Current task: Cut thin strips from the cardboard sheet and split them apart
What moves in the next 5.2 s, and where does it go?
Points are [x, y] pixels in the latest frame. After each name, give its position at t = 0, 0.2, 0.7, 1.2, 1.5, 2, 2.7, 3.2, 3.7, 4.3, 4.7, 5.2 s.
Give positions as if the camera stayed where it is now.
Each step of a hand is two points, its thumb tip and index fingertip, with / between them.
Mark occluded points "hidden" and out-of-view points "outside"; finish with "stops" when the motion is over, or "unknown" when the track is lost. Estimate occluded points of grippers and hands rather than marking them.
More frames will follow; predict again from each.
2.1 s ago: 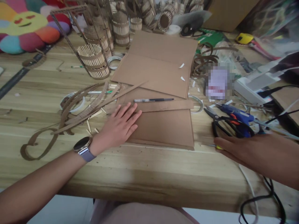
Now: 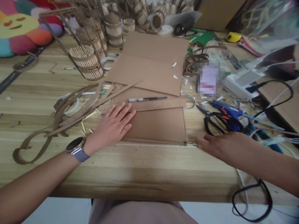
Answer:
yellow and black utility knife: [196, 144] [198, 144] [203, 145] [162, 137] [133, 135] [125, 135] [139, 137] [154, 138] [129, 136] [153, 139] [175, 140] [174, 137]
brown cardboard sheet with scored edge: [149, 119] [149, 119] [149, 119] [149, 119] [149, 119] [149, 119] [149, 119] [149, 119] [149, 119] [149, 119] [147, 118] [158, 120]
wide straight cardboard strip: [148, 105] [148, 105] [148, 105] [148, 105] [148, 105] [148, 105] [148, 105] [148, 105] [148, 105] [148, 105] [148, 105] [161, 109]
black and clear pen: [147, 99] [147, 99] [147, 99] [147, 99] [147, 99] [147, 99] [147, 99] [147, 99] [147, 99] [147, 99] [147, 99] [156, 101]

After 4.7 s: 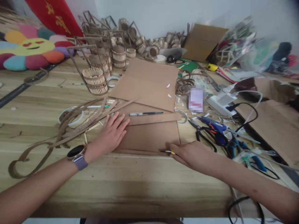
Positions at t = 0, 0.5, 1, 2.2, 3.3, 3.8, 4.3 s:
yellow and black utility knife: [172, 152] [171, 150] [166, 148] [134, 156] [131, 156] [132, 156] [129, 158]
brown cardboard sheet with scored edge: [146, 131] [156, 133] stops
wide straight cardboard strip: [147, 119] [159, 123] [155, 119] stops
black and clear pen: [146, 114] [154, 116] [153, 114] stops
left hand: [124, 130]/[129, 120] [137, 139]/[142, 128] [135, 129]/[142, 123] [142, 138]/[143, 124] stops
right hand: [173, 153]/[171, 151] [172, 151]/[169, 148] [166, 151]/[165, 149] [142, 154]/[140, 150] [144, 149]/[138, 148] [144, 151]/[139, 149] [143, 154]/[138, 153]

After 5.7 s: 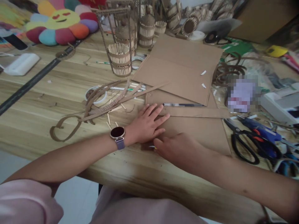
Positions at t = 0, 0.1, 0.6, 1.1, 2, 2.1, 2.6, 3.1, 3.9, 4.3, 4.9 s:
yellow and black utility knife: [153, 147] [151, 146] [149, 145] [147, 145] [186, 150] [187, 151] [149, 147] [147, 147] [197, 127] [216, 126] [216, 126]
brown cardboard sheet with scored edge: [184, 124] [184, 124] [184, 124] [184, 124] [184, 124] [184, 124] [184, 124] [184, 124] [184, 124] [184, 126] [189, 128]
left hand: [163, 130]/[167, 116] [163, 129]/[167, 116] [163, 130]/[167, 116] [163, 130]/[167, 116] [164, 130]/[168, 116] [163, 130]/[168, 116] [162, 129]/[167, 116] [163, 130]/[168, 116] [162, 128]/[167, 115] [170, 159]/[168, 144] [166, 142]/[176, 131]
right hand: [165, 146]/[161, 145] [164, 145]/[159, 141] [165, 143]/[158, 140] [165, 145]/[158, 142] [193, 147]/[188, 149] [187, 149]/[189, 150] [166, 143]/[159, 140] [165, 143]/[158, 140] [190, 128]/[189, 118] [195, 156]/[190, 150] [196, 158]/[187, 164]

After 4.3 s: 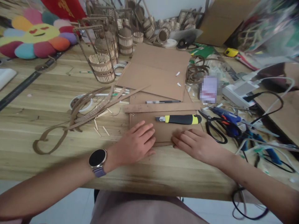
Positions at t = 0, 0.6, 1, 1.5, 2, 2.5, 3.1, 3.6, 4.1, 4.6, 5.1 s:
yellow and black utility knife: [179, 119] [179, 119] [179, 119] [179, 119] [179, 119] [179, 119] [168, 125] [189, 127] [202, 140] [227, 157] [220, 150]
brown cardboard sheet with scored edge: [164, 121] [166, 120] [164, 120] [161, 118] [161, 116] [159, 118] [152, 126] [153, 121] stops
left hand: [156, 151]/[154, 139] [149, 137]/[158, 126] [158, 145]/[156, 124] [148, 129]/[154, 120] [145, 127]/[154, 120] [144, 132]/[152, 125] [140, 147]/[149, 141] [140, 146]/[149, 140] [141, 146]/[149, 140] [142, 147]/[149, 141] [157, 142]/[154, 135]
right hand: [177, 145]/[173, 141] [174, 144]/[170, 152] [170, 141]/[169, 143] [167, 139]/[168, 142] [185, 140]/[183, 130] [182, 134]/[175, 135] [172, 131]/[171, 122] [190, 136]/[185, 130] [205, 139]/[195, 138] [222, 150]/[220, 163] [222, 157]/[217, 147]

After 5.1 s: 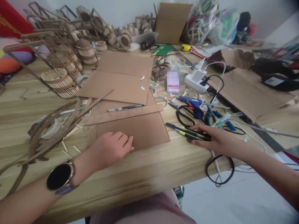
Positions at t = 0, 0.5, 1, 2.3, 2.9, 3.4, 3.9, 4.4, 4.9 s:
yellow and black utility knife: [191, 133] [191, 134] [190, 139] [189, 146] [185, 140] [182, 143] [177, 144] [179, 139] [175, 141]
brown cardboard sheet with scored edge: [128, 125] [128, 125] [128, 125] [128, 125] [131, 120] stops
left hand: [132, 145]/[130, 139] [157, 144]/[160, 132] [159, 146]/[166, 136] [158, 146]/[166, 138] [161, 132]/[169, 128] [161, 132]/[169, 128] [162, 130]/[170, 126] [149, 126]/[156, 121] [149, 125]/[157, 121]
right hand: [191, 140]/[189, 132] [190, 138]/[180, 130] [191, 145]/[181, 136] [191, 154]/[182, 142] [185, 146]/[181, 134] [184, 150]/[181, 138] [179, 151]/[175, 138] [183, 144]/[180, 133] [180, 147]/[176, 134]

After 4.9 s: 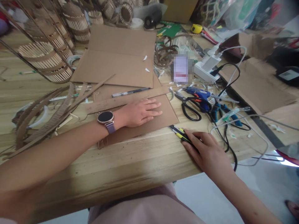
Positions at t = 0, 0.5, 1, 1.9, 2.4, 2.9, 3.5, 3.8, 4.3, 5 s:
yellow and black utility knife: [185, 137] [179, 139] [176, 139] [166, 140] [160, 143] [168, 141] [166, 143] [163, 145] [157, 147] [149, 155]
right hand: [184, 141]/[181, 127] [179, 143]/[175, 129] [175, 144]/[173, 130] [167, 147]/[165, 133] [161, 148]/[158, 134] [168, 146]/[164, 133] [165, 148]/[162, 133] [163, 149]/[159, 134] [157, 152]/[154, 137] [151, 159]/[147, 143]

